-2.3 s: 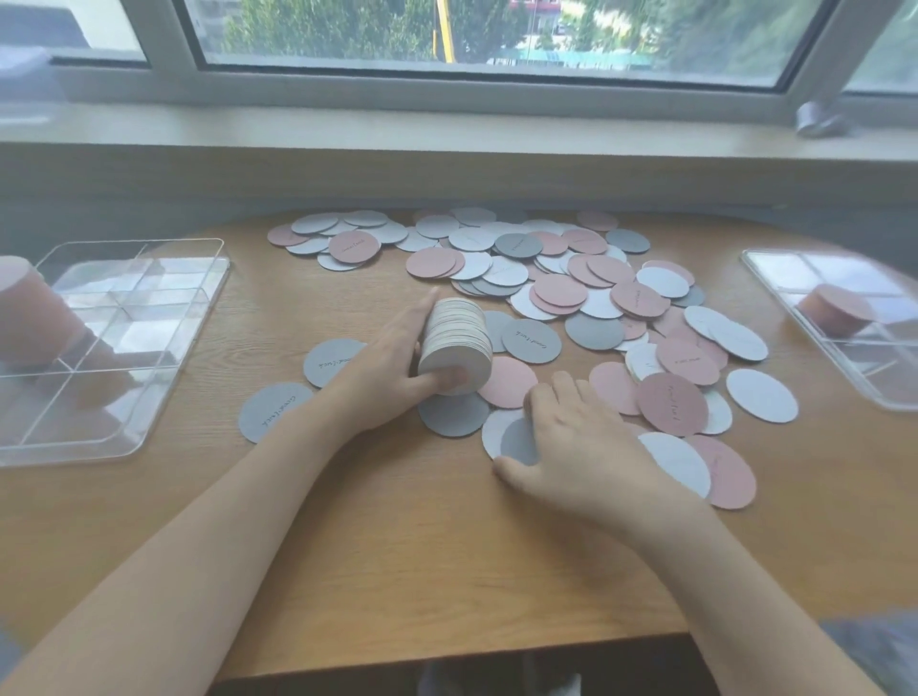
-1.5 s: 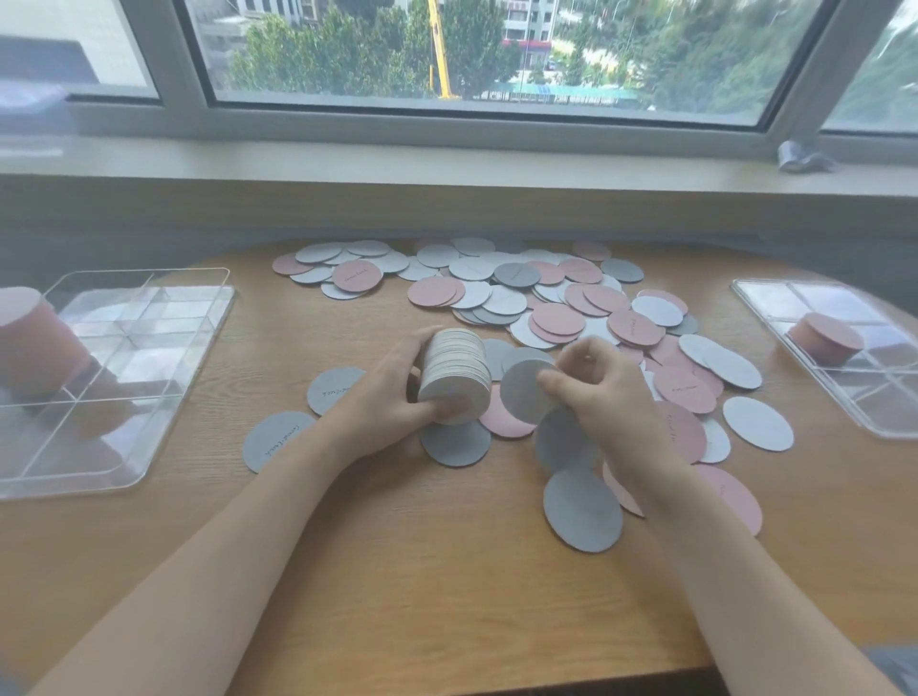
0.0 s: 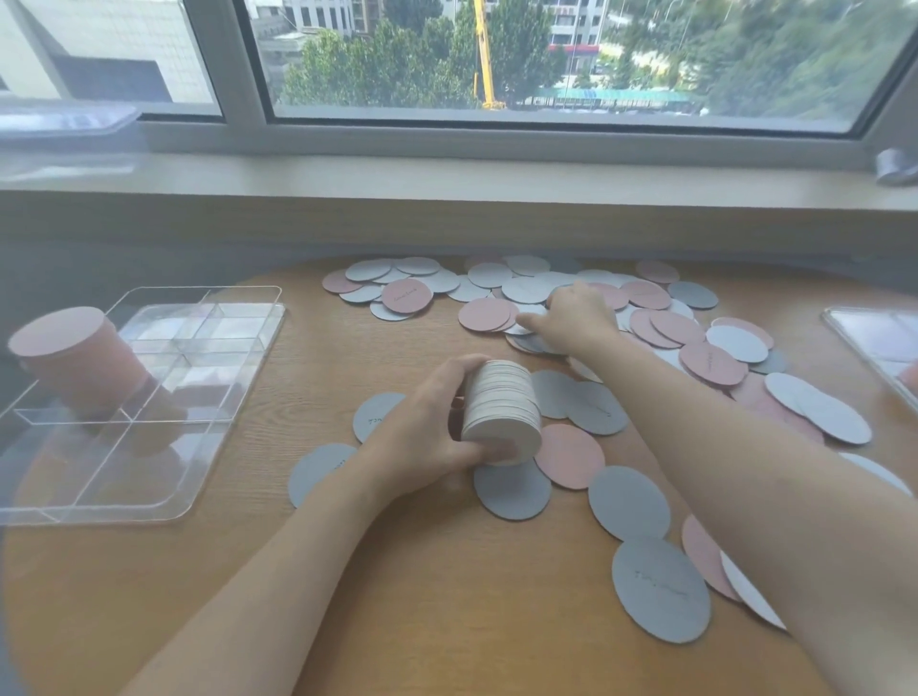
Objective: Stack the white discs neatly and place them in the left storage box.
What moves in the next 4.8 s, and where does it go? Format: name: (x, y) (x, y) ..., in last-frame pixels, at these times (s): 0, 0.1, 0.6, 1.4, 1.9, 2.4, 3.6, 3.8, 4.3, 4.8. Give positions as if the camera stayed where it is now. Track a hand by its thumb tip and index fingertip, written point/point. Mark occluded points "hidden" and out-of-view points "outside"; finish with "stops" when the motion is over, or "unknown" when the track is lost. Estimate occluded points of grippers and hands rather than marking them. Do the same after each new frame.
white disc: (528, 317) (527, 316) (537, 313) (535, 368) hidden hidden hidden hidden hidden hidden
white disc: hidden hidden hidden (563, 326) (563, 326) (558, 323) (585, 357) (585, 358) (597, 338) (517, 358)
left hand: (510, 451)/(493, 361) (512, 451)/(492, 362) (516, 451)/(496, 363) (515, 454)/(494, 363) (515, 452)/(482, 343) (516, 446)/(488, 342) (515, 451)/(487, 348) (517, 451)/(488, 349) (517, 455)/(488, 349) (518, 450)/(484, 342)
right hand: (517, 312)/(551, 318) (513, 311)/(548, 313) (542, 321)/(559, 310) (552, 364)/(540, 365) (524, 372)/(503, 353) (557, 324)/(564, 305) (565, 352)/(565, 338) (573, 367)/(594, 351) (617, 332)/(619, 347) (538, 361)/(521, 354)

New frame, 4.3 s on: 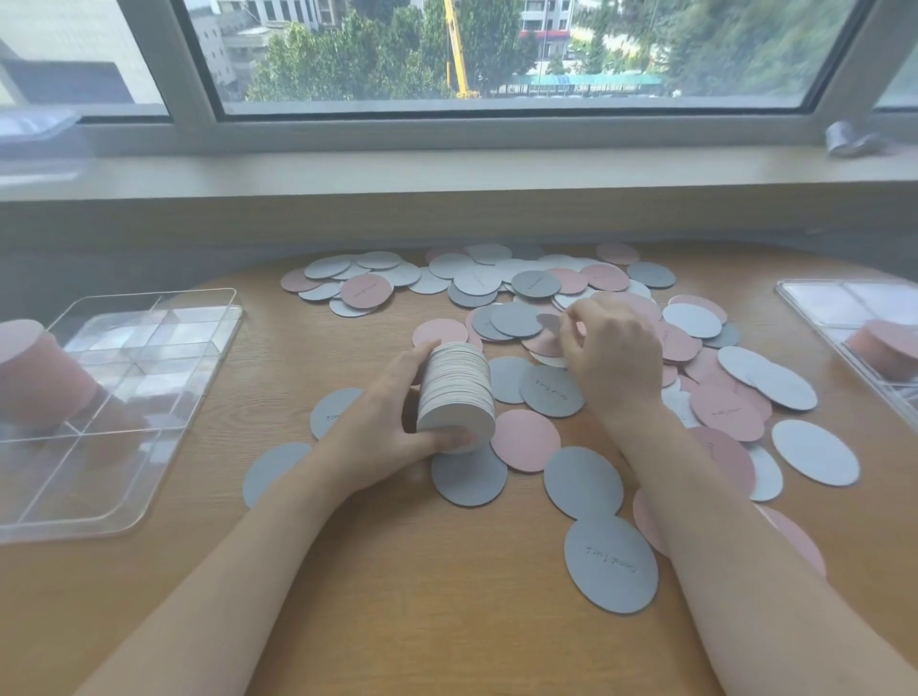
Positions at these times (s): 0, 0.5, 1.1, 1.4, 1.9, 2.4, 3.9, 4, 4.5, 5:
white disc: (552, 321) (470, 346) hidden hidden hidden hidden hidden hidden hidden hidden
white disc: hidden hidden hidden (538, 333) (510, 343) hidden hidden hidden hidden hidden
white disc: hidden hidden hidden hidden hidden hidden (484, 361) (469, 350) hidden hidden
right hand: (572, 315)/(575, 329) (493, 348)/(476, 342) (536, 348)/(555, 335) (553, 331)/(558, 340) (540, 323)/(536, 331) (500, 351)/(478, 346) (504, 348)/(488, 345) (492, 351)/(471, 346) (642, 340)/(620, 327) (458, 421)/(467, 330)

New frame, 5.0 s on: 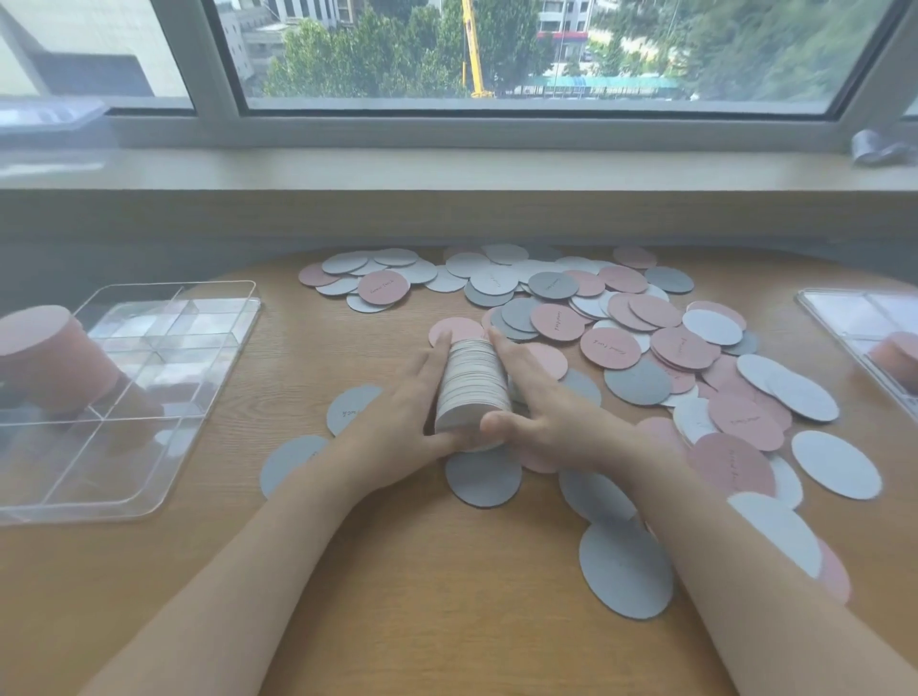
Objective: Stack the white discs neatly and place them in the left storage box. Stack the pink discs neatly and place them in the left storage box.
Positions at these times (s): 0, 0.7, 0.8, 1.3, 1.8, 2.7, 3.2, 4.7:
stack of white discs: (472, 392) (472, 390) (470, 391) (234, 257) (88, 258) (121, 301) stops
pink disc: hidden hidden hidden hidden hidden (479, 428) (479, 428) (489, 402)
pink disc: (539, 458) (539, 458) (539, 458) (539, 458) (539, 458) (539, 458) (539, 458) (560, 393)
left hand: (491, 431)/(453, 326) (466, 435)/(447, 338) (466, 438)/(445, 342) (191, 258)/(177, 215) (43, 233)/(55, 254) (26, 220)/(38, 224) (458, 462)/(470, 427) (489, 399)/(479, 387)
right hand: (475, 419)/(485, 329) (494, 428)/(487, 338) (498, 422)/(487, 345) (243, 252)/(235, 239) (99, 221)/(105, 256) (226, 268)/(239, 276) (512, 439)/(499, 412) (590, 394)/(576, 390)

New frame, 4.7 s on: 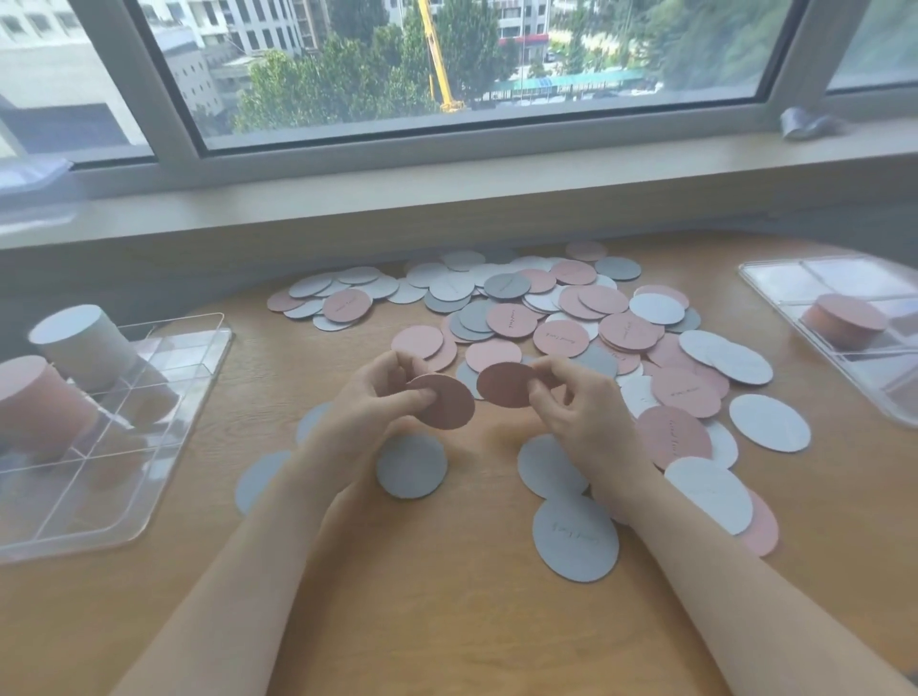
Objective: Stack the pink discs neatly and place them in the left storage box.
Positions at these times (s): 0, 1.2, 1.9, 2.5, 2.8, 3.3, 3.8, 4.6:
stack of pink discs: hidden (485, 409) (486, 414) (497, 417) (498, 419) (499, 423) (505, 420) (497, 420)
pink disc: hidden (608, 425) (509, 401) hidden hidden hidden hidden hidden
pink disc: (673, 436) (673, 436) (673, 436) (674, 438) (674, 433) (519, 416) hidden hidden
pink disc: (624, 502) (624, 502) (624, 502) (624, 502) (624, 502) (624, 502) (630, 499) (527, 403)
left hand: (436, 397)/(428, 387) (468, 412)/(468, 413) (470, 416)/(485, 396) (477, 420)/(483, 410) (479, 422)/(487, 413) (482, 425)/(498, 407) (484, 425)/(491, 410) (479, 425)/(490, 405)
right hand: (533, 382)/(519, 380) (625, 438)/(592, 396) (537, 391)/(534, 387) (659, 446)/(690, 405) (666, 427)/(683, 405) (534, 405)/(520, 398) (640, 520)/(613, 455) (551, 407)/(555, 395)

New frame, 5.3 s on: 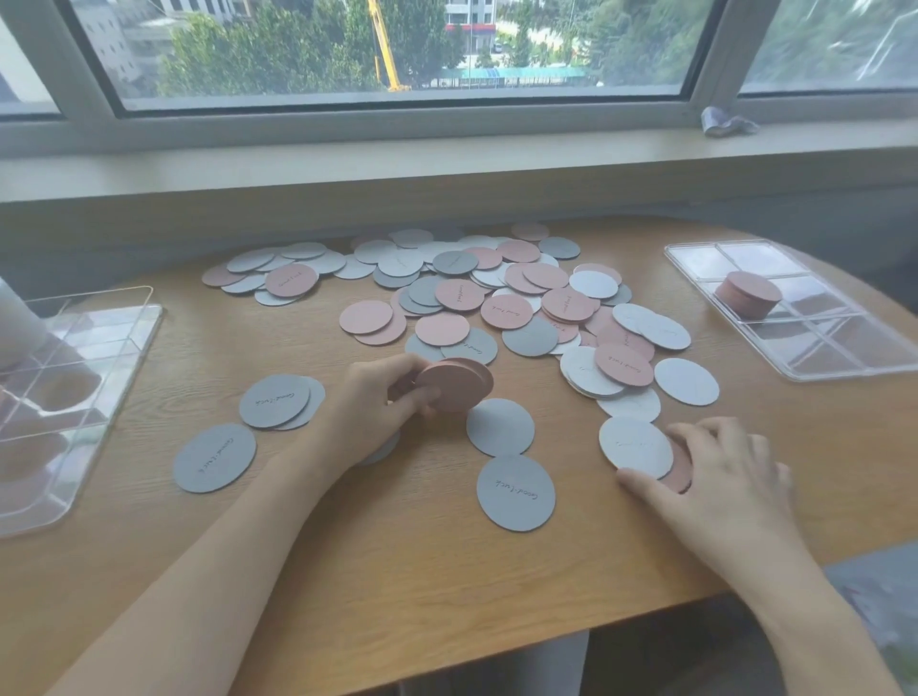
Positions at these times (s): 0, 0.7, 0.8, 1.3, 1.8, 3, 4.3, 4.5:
pink disc: (674, 465) (549, 374) (533, 357) (467, 359) hidden hidden hidden hidden
white disc: (635, 446) (513, 375) (505, 378) (468, 395) stops
pink disc: (624, 364) (624, 364) (624, 364) (624, 364) (624, 364) (447, 352) hidden hidden
bunch of pink discs: hidden hidden hidden (615, 334) (615, 334) (615, 334) (598, 340) (596, 337)
left hand: (434, 391)/(439, 384) (429, 393)/(436, 384) (428, 391)/(436, 383) (423, 386)/(429, 379) (436, 381)/(445, 353) (426, 381)/(433, 361) (435, 385)/(440, 372) (436, 384)/(439, 372)
right hand: (621, 470)/(666, 434) (520, 393)/(523, 345) (519, 368)/(520, 344) (487, 356)/(474, 342) (476, 383)/(453, 336) (477, 357)/(460, 354) (566, 355)/(588, 337) (560, 355)/(592, 347)

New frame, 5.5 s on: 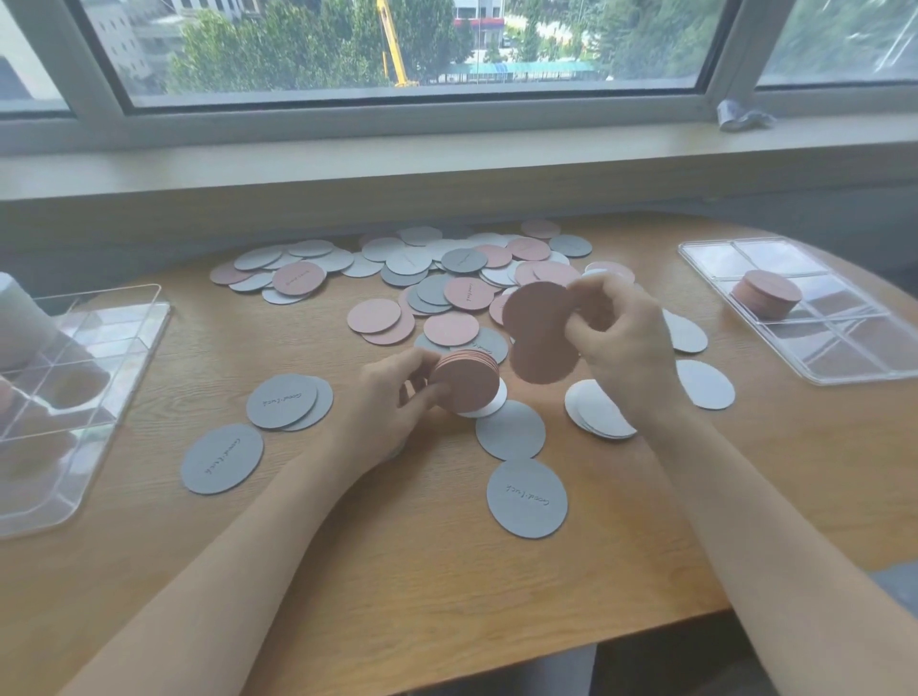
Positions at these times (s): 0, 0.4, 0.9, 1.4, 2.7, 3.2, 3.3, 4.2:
stack of pink discs: (465, 380) (461, 381) (448, 371) (444, 367) (451, 364) (448, 366) (446, 368) (440, 370)
bunch of pink discs: (546, 329) (498, 333) hidden hidden hidden hidden hidden hidden
pair of pink discs: (380, 319) (380, 319) (380, 319) (380, 319) (402, 341) (418, 361) hidden hidden
left hand: (444, 388)/(449, 374) (439, 386)/(444, 373) (428, 377)/(427, 366) (420, 360)/(421, 349) (397, 345)/(409, 349) (445, 377)/(435, 370) (444, 382)/(436, 368) (428, 382)/(427, 358)
right hand: (575, 317)/(565, 295) (514, 340)/(510, 321) (471, 369)/(463, 339) (454, 378)/(433, 336) (472, 376)/(447, 325) (464, 377)/(442, 335) (463, 378)/(445, 345) (461, 340)/(453, 326)

